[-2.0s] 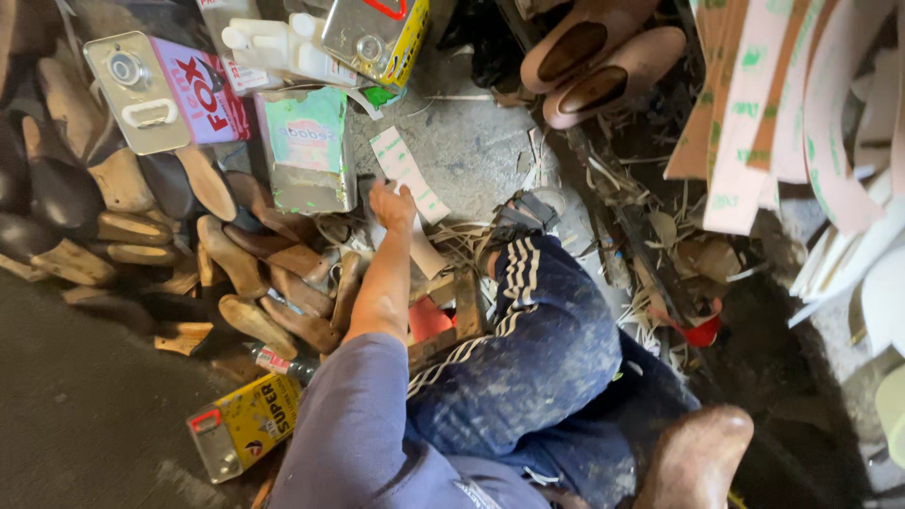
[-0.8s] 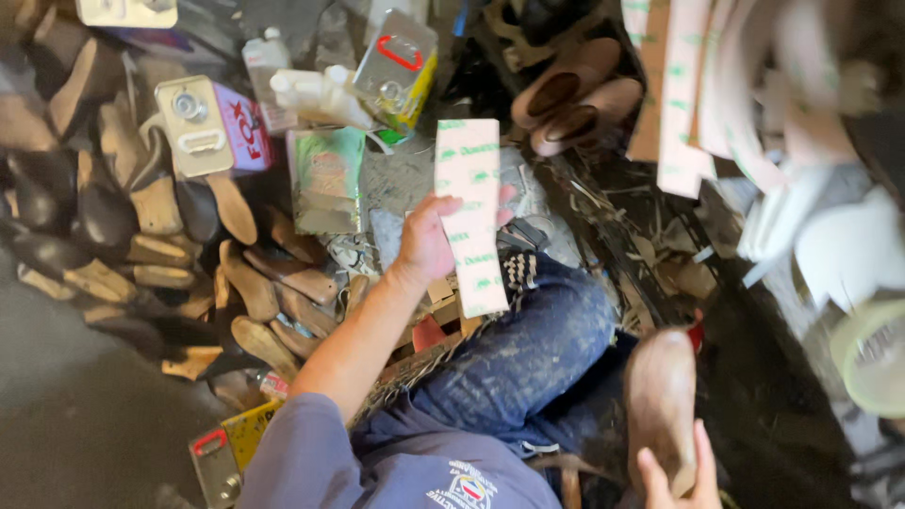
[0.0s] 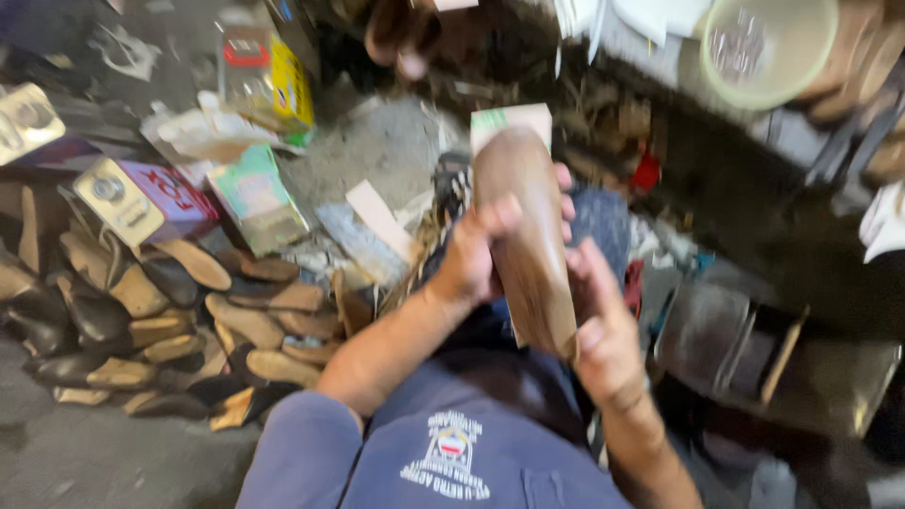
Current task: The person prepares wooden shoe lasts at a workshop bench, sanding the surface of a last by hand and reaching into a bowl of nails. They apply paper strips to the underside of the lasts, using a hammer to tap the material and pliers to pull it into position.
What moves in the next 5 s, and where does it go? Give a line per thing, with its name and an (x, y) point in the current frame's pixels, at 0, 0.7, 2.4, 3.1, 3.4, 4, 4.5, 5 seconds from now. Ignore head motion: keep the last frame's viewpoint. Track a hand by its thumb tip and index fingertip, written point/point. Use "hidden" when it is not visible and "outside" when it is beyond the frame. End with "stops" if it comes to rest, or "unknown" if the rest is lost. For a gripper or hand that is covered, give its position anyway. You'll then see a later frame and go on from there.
brown wooden shoe last: (526, 238) (501, 229) (608, 244) (523, 243) (599, 298) (592, 332) (551, 276) (539, 258)
pink and white insole strip with green print: (511, 123) (488, 119) (583, 183) (493, 140) (526, 299) (602, 240) (555, 180) (574, 165)
pink and white insole strip with green print: (382, 222) (382, 222) (347, 184) (253, 215) stops
left hand: (512, 212)/(556, 180) (475, 193)/(528, 165) (353, 206)/(332, 168) (469, 193)/(510, 150) (490, 253)/(565, 235) (611, 364)/(634, 290) (546, 243)/(585, 227) (522, 221)/(572, 196)
right hand: (577, 326)/(584, 249) (568, 378)/(570, 274) (615, 295)/(652, 254) (539, 314)/(559, 266) (603, 373)/(614, 322) (557, 405)/(623, 355) (583, 355)/(607, 318) (638, 397)/(635, 362)

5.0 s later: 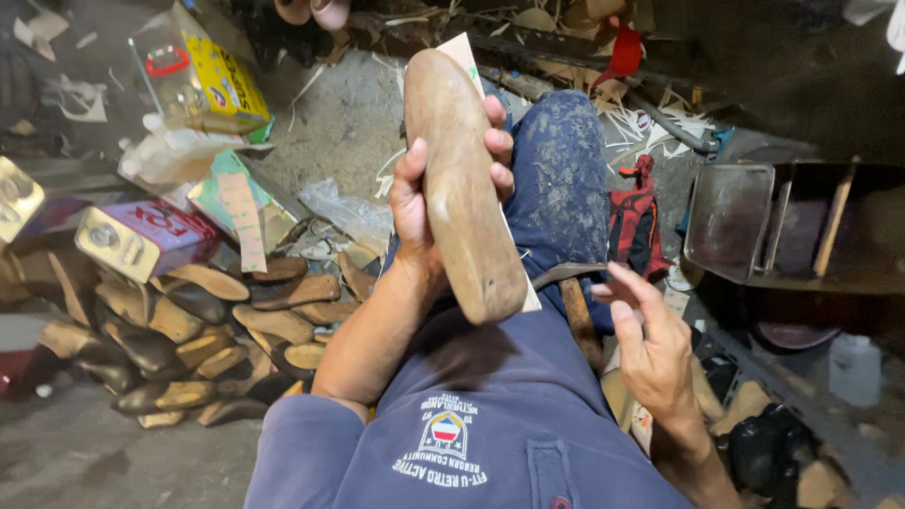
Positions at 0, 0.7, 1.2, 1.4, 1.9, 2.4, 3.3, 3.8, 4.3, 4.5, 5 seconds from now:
brown wooden shoe last: (461, 184) (479, 199) (540, 173) (536, 165) (489, 121) (479, 118) (485, 115) stops
pink and white insole strip with green print: (464, 64) (449, 74) (497, 78) (496, 72) (504, 133) stops
left hand: (420, 149)/(483, 102) (463, 209)/(514, 110) (557, 212)/(550, 116) (550, 185)/(540, 125) (499, 137)/(571, 117) (503, 138)/(569, 117) (506, 137)/(574, 115) (522, 143)/(566, 108) stops
right hand: (622, 304)/(614, 267) (509, 329)/(535, 245) (589, 287)/(569, 236) (579, 278)/(558, 230) outside outside outside (570, 139)/(579, 136) (568, 145)/(563, 143) (595, 137)/(589, 139) (582, 140)/(582, 141)

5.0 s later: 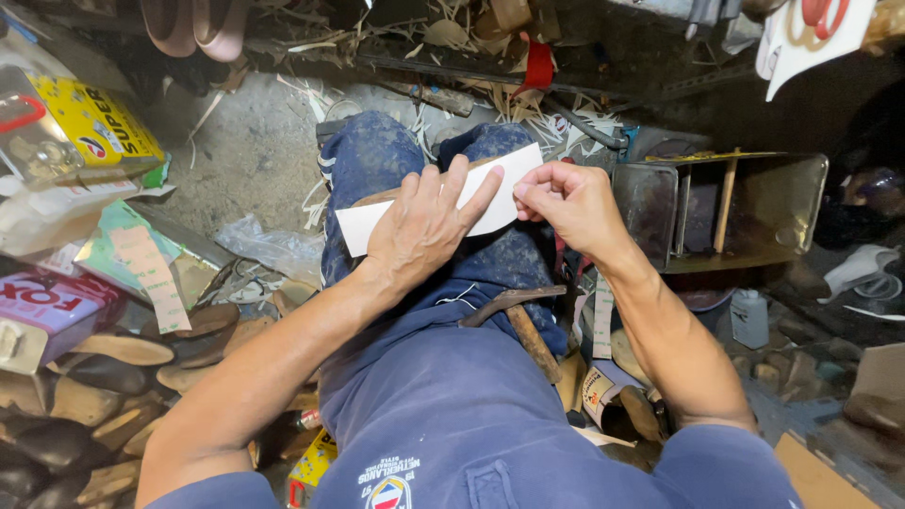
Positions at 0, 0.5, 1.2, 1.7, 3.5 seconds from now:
brown wooden shoe last: (424, 184) (440, 186) (450, 183) (441, 182) (456, 193)
pink and white insole strip with green print: (441, 199) (449, 207) (458, 203) (455, 196) (466, 216)
cobbler's hammer with wooden handle: (523, 325) (517, 328) (619, 241) (576, 266) (527, 320)
left hand: (462, 204)/(499, 170) (467, 213)/(503, 189) (479, 212)/(509, 187) (491, 244)/(501, 181) (417, 220)/(413, 209)
right hand: (518, 191)/(518, 191) (510, 345)/(525, 335) (592, 228)/(577, 243) (565, 279)/(544, 280) outside

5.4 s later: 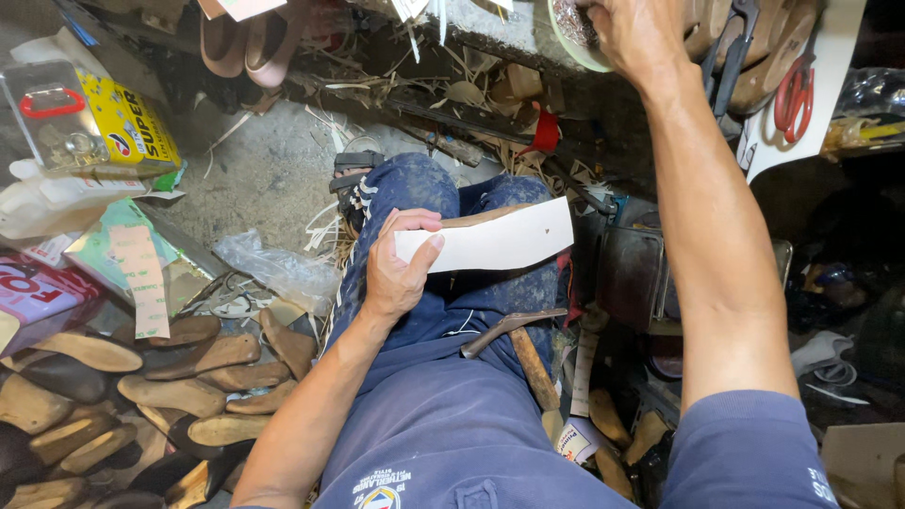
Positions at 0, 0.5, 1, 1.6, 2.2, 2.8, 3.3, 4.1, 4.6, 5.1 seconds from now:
brown wooden shoe last: (478, 218) (477, 216) (478, 215) (480, 222) (479, 219) (482, 220) (483, 217) (680, 314) hidden hidden
pink and white insole strip with green print: (486, 240) (486, 239) (487, 239) (486, 238) (485, 240) (487, 244) (489, 238) (676, 242) hidden hidden
cobbler's hammer with wooden handle: (527, 353) (527, 353) (527, 353) (527, 353) (527, 353) (560, 356) (505, 285) (536, 380) stops
left hand: (438, 237)/(437, 228) (439, 236)/(437, 226) (440, 235)/(439, 226) (445, 241)/(445, 231) (448, 245)/(445, 228) (438, 236)/(442, 225) (434, 231)/(445, 224) (736, 400)/(770, 233) (507, 365)/(520, 337) (489, 342)/(500, 327)

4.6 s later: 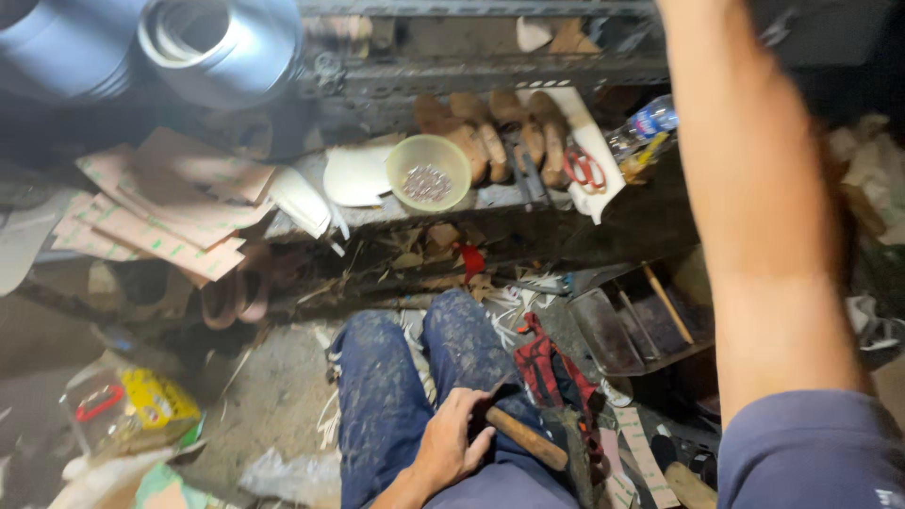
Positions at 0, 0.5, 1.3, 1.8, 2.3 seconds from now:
tan wooden shoe last: (550, 136) (550, 136) (568, 152) (596, 125) (514, 313)
left hand: (490, 427)/(488, 398) (462, 411)/(467, 395) (382, 385)/(389, 377) (378, 387)/(386, 379) (318, 318)/(333, 309)

